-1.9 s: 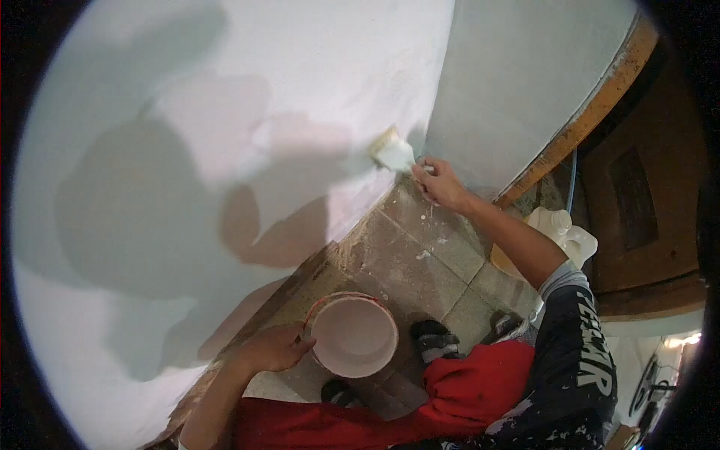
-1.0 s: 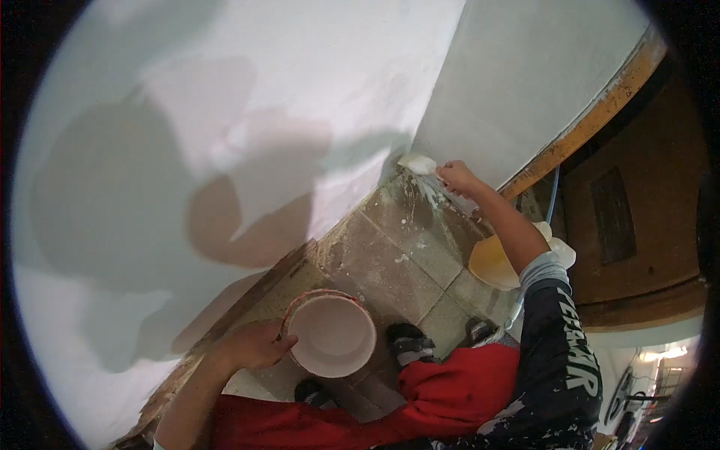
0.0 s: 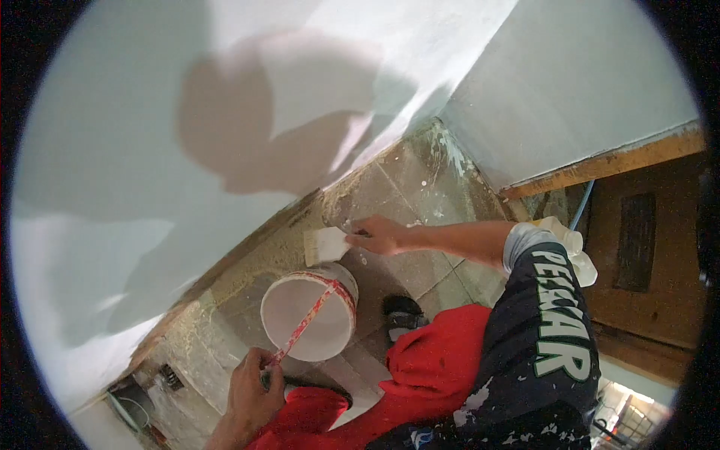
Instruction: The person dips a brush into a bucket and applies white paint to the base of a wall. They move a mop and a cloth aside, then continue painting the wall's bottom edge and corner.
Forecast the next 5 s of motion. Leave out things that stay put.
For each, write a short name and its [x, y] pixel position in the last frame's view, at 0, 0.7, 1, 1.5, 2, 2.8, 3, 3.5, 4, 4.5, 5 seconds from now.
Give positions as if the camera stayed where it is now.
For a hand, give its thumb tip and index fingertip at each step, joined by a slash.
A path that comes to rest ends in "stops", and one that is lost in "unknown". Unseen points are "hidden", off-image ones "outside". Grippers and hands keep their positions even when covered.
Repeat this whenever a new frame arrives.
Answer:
wide white paintbrush: [331, 243] [328, 252] [323, 259] [281, 318] [274, 373] [281, 345] [279, 347] [279, 343] [284, 357] [296, 365] [329, 237]
white paint bucket with red handle: [309, 314] [287, 362] [275, 372] [271, 366] [261, 374] [271, 372] [270, 372] [266, 375] [266, 375] [268, 373] [275, 369]
left hand: [277, 362]/[270, 359] [270, 394]/[263, 387] [244, 378]/[239, 367] [250, 374]/[235, 338] [242, 378]/[230, 344] stops
right hand: [350, 236]/[360, 234] [344, 251]/[353, 235] [338, 265]/[353, 251] [291, 342]/[319, 330] [290, 384]/[279, 367] [299, 357]/[294, 348] [297, 361]/[293, 352] [293, 353]/[286, 341] [297, 363]/[300, 346] [314, 361]/[320, 358] [348, 244]/[347, 246]

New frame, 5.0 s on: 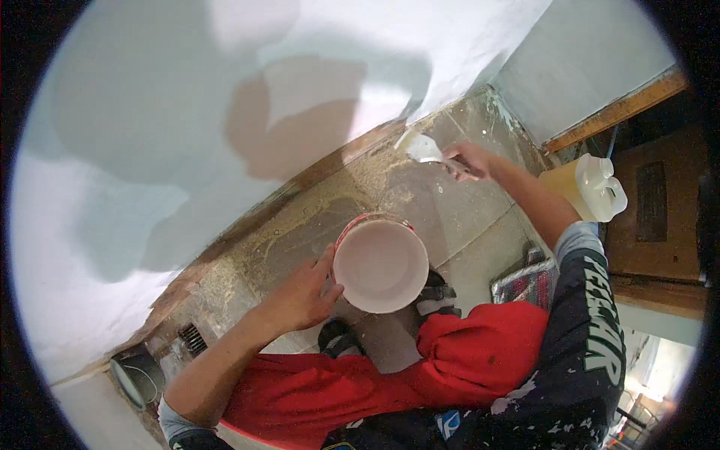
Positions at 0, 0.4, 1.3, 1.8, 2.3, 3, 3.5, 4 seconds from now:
wide white paintbrush: [424, 150] [413, 146] [412, 141] [407, 143] [409, 139] [414, 130] stops
right hand: [442, 154]/[439, 160] [424, 149]/[425, 156] [422, 147]/[423, 154] [417, 150]/[420, 158] [419, 146]/[418, 156] [424, 142]/[424, 153] stops

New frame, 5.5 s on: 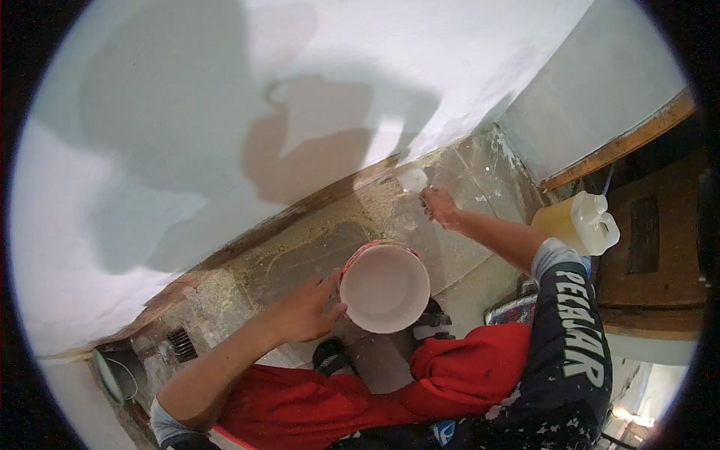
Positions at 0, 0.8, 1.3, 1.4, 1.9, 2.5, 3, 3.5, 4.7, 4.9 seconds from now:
wide white paintbrush: [413, 181] [395, 182] [408, 195] [406, 193] [397, 185] [401, 187] [399, 183] [400, 174] [378, 282] [381, 285]
right hand: [421, 187]/[421, 196] [402, 189]/[404, 198] [421, 209]/[425, 199] [421, 208]/[422, 196] [412, 199]/[407, 187] [413, 199]/[410, 190] [411, 196]/[409, 186] [414, 189]/[412, 179] [397, 291]/[383, 284] [403, 285]/[397, 278]

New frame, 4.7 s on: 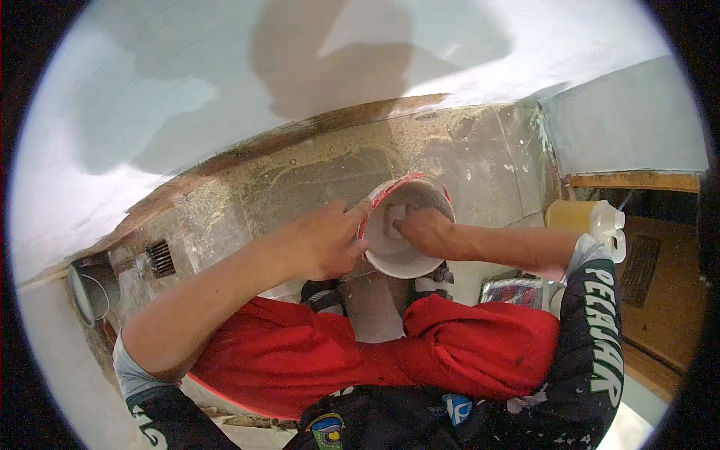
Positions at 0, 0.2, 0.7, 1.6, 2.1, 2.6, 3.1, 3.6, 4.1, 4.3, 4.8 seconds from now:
wide white paintbrush: [397, 220] [402, 224] [445, 228] [443, 130] [435, 126] [441, 130] [433, 126] [436, 126] [445, 121] [443, 119] [455, 119]
right hand: [416, 235]/[402, 224] [426, 229]/[421, 221] [480, 210]/[475, 219] [455, 140]/[451, 147] [445, 135]/[442, 141] [452, 140]/[450, 149] [444, 134]/[441, 142] [447, 135]/[444, 145] [457, 135]/[452, 144] [455, 128]/[451, 140] [466, 131]/[461, 142]

